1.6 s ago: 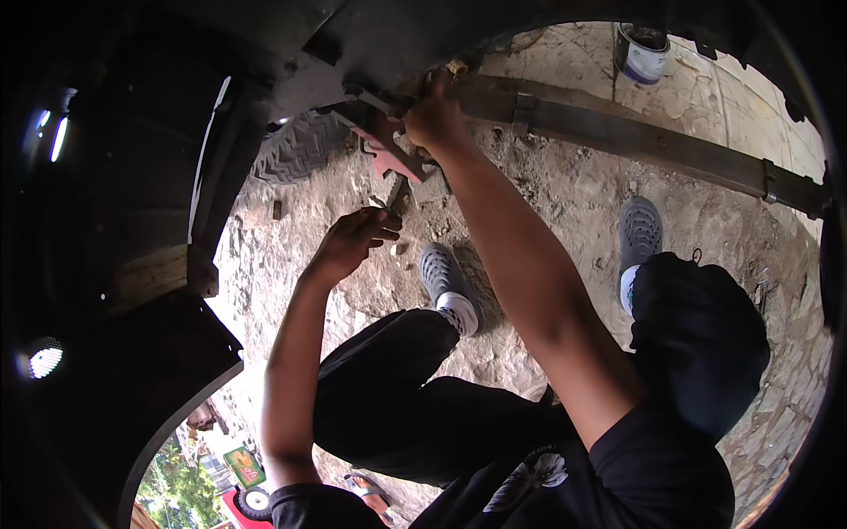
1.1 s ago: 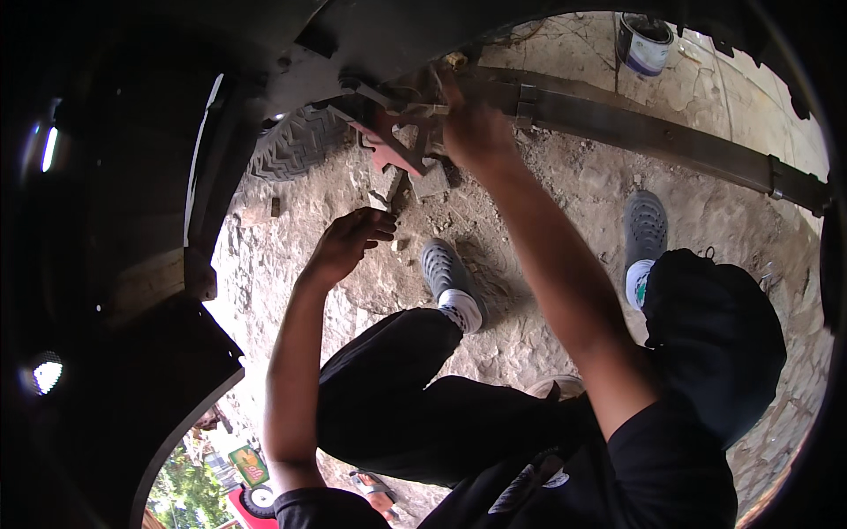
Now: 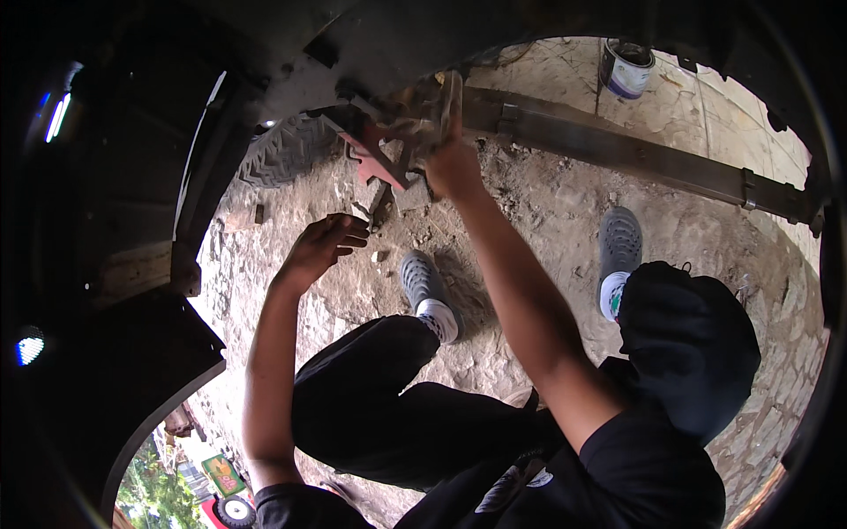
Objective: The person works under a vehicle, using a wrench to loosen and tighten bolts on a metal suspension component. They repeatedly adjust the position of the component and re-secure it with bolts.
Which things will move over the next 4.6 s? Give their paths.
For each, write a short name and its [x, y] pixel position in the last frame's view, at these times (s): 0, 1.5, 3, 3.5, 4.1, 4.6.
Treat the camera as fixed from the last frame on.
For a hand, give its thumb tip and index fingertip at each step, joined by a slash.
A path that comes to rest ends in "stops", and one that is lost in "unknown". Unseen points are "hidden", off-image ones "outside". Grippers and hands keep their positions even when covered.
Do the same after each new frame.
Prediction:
wire brush with wooden handle: [449, 106] [428, 104] [405, 95] [418, 96] [419, 125] [418, 125]
left hand: [348, 218]/[362, 225] [358, 222]/[366, 235] [350, 232]/[359, 246] [355, 225]/[362, 237] [366, 224]/[367, 240] [357, 222]/[365, 235]
right hand: [430, 142]/[470, 88] [416, 133]/[445, 86] [382, 121]/[415, 77] [393, 122]/[425, 79] [398, 169]/[427, 120] [402, 187]/[432, 135]

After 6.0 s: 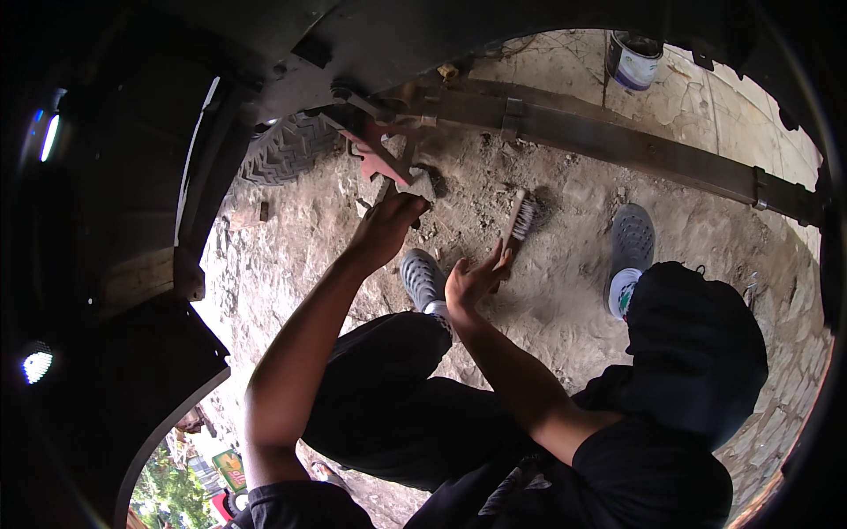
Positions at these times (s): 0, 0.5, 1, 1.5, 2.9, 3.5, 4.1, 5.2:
wire brush with wooden handle: [516, 227] [487, 237] stops
small piece of sandpaper: [425, 205] [419, 172] [427, 117] [432, 90] [428, 97] [429, 93] [430, 87] [445, 89]
left hand: [417, 198]/[425, 205] [418, 172]/[423, 165] [417, 129]/[423, 131] [423, 108]/[423, 114] [422, 111]/[426, 105] [424, 106]/[421, 102] [424, 105]/[418, 102] [422, 98]/[415, 101]
right hand: [469, 259]/[504, 241] [431, 179]/[423, 167] [432, 106]/[429, 107] [429, 92]/[437, 81] [425, 102]/[428, 94] [422, 100]/[431, 88] [423, 99]/[430, 86] [427, 85]/[443, 80]

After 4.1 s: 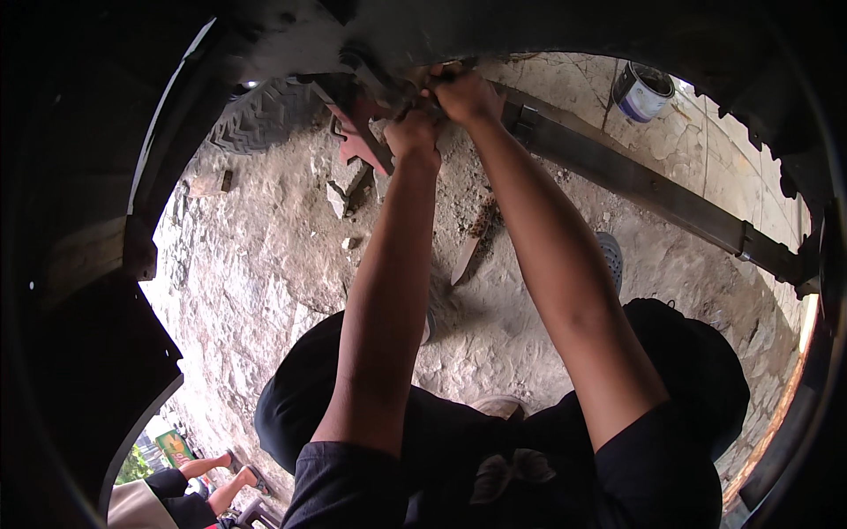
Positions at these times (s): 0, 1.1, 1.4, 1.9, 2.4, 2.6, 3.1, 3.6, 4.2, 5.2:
small piece of sandpaper: [437, 74] [453, 80] [454, 87] [475, 71] [482, 80] [491, 80] [466, 138] [428, 78] [430, 66] [408, 77]
left hand: [427, 92]/[419, 88] [426, 84]/[416, 86] [430, 90]/[426, 88] [424, 100]/[430, 99] [423, 100]/[429, 104] [436, 101]/[440, 109] [426, 129]/[424, 126] [369, 157]/[359, 143] [369, 156]/[365, 143] [367, 148]/[366, 141]
right hand: [427, 85]/[436, 73] [435, 72]/[451, 70] [438, 77]/[453, 75] [457, 58]/[468, 62] [462, 62]/[480, 62] [471, 59]/[483, 61] [461, 119]/[460, 118] [433, 68]/[430, 59] [420, 69]/[415, 64] [411, 68]/[407, 68]

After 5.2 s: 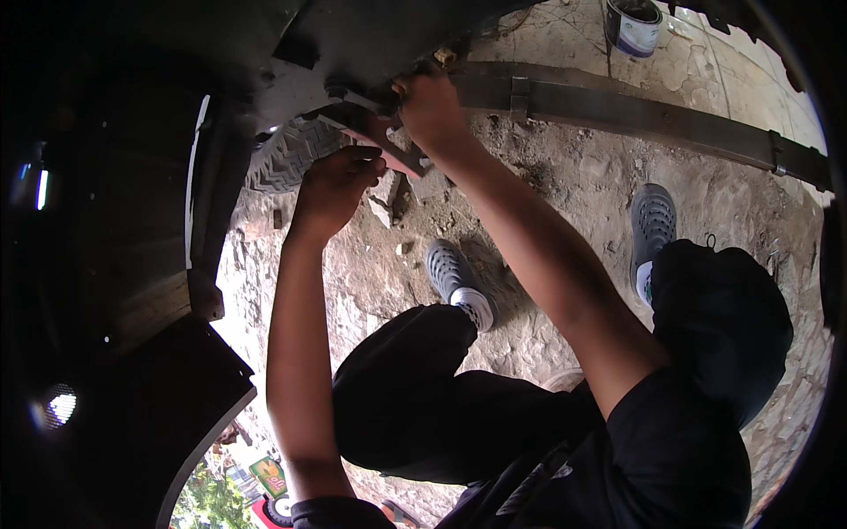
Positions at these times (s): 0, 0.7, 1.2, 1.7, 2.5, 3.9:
small piece of sandpaper: [401, 87] [448, 171] [416, 167] [402, 202] [755, 221] hidden
left hand: [379, 162]/[379, 155] [386, 156]/[386, 143] [400, 166]/[404, 151] [384, 204]/[386, 188] [756, 231]/[753, 206] unknown
right hand: [400, 78]/[397, 79] [456, 141]/[444, 135] [424, 162]/[416, 154] [425, 203]/[412, 202] [748, 237]/[755, 221] unknown

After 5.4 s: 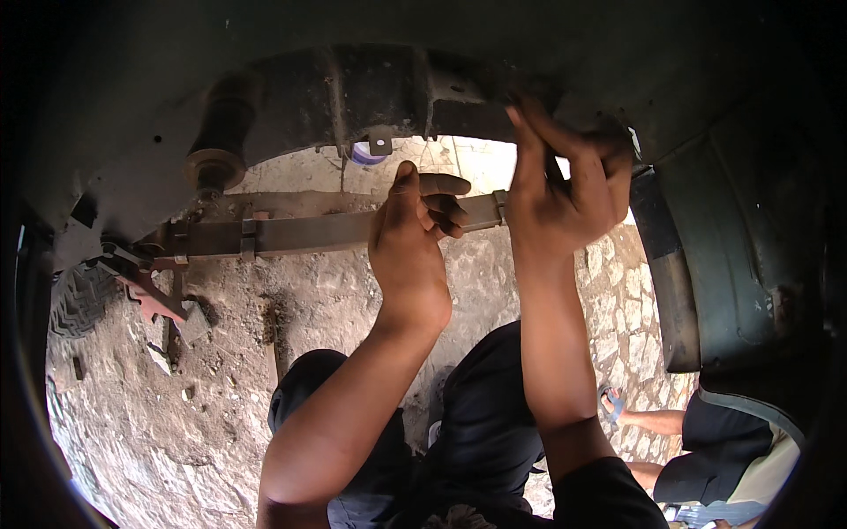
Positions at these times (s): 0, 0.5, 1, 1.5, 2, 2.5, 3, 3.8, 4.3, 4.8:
small piece of sandpaper: [516, 98] [507, 90] [517, 102] [532, 97] [523, 89] [528, 73] [522, 78] [527, 157] [389, 202] [307, 208]
left hand: [404, 168]/[452, 184] [402, 170]/[452, 187] [403, 167]/[453, 185] [409, 167]/[465, 188] [430, 175]/[486, 201] [434, 175]/[479, 195] [462, 187]/[497, 218] [383, 166]/[438, 189] [372, 202]/[388, 209] [306, 220]/[326, 216]
right hand: [514, 109]/[533, 102] [513, 108]/[529, 106] [521, 114]/[535, 115] [526, 115]/[542, 117] [527, 99]/[545, 101] [526, 86]/[544, 90] [530, 96]/[549, 101] [506, 167]/[535, 161] [390, 215]/[405, 192] [336, 250]/[329, 212]

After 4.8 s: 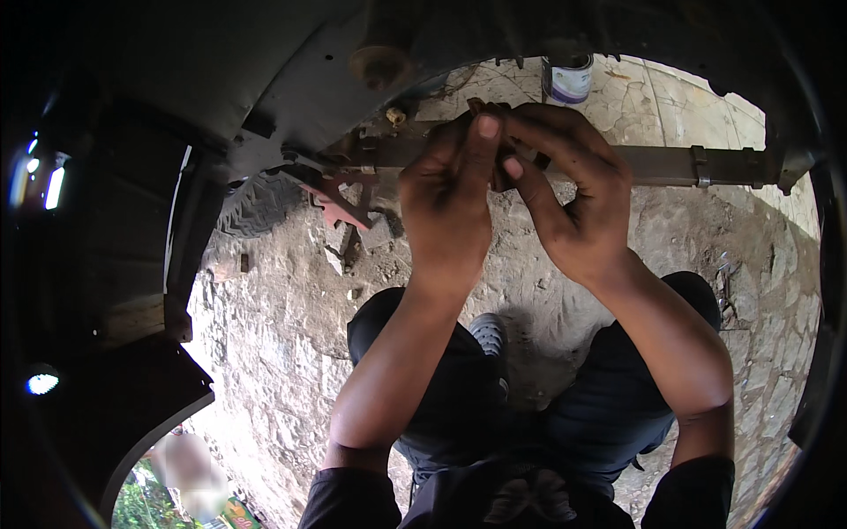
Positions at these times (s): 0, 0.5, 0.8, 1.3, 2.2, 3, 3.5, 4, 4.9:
small piece of sandpaper: [487, 114] [548, 194] [558, 165] hidden hidden hidden hidden hidden hidden
long steel leaf spring: [638, 165] [638, 165] [638, 165] [637, 154] [645, 165] [643, 169] [698, 184] [688, 187] [711, 192]
left hand: [485, 125]/[509, 126] [545, 194]/[544, 188] [568, 171]/[559, 161] [554, 146]/[545, 143] [549, 143]/[540, 141] [539, 151]/[527, 146] [542, 144]/[527, 139] [541, 144]/[524, 140] [546, 168]/[535, 164]
right hand: [517, 160]/[508, 118] [639, 190]/[640, 163] [688, 191]/[690, 170] [674, 192]/[674, 170] [729, 128]/[731, 114] [699, 134]/[707, 101] [688, 131]/[700, 104] [691, 135]/[701, 154] [694, 140]/[701, 160]

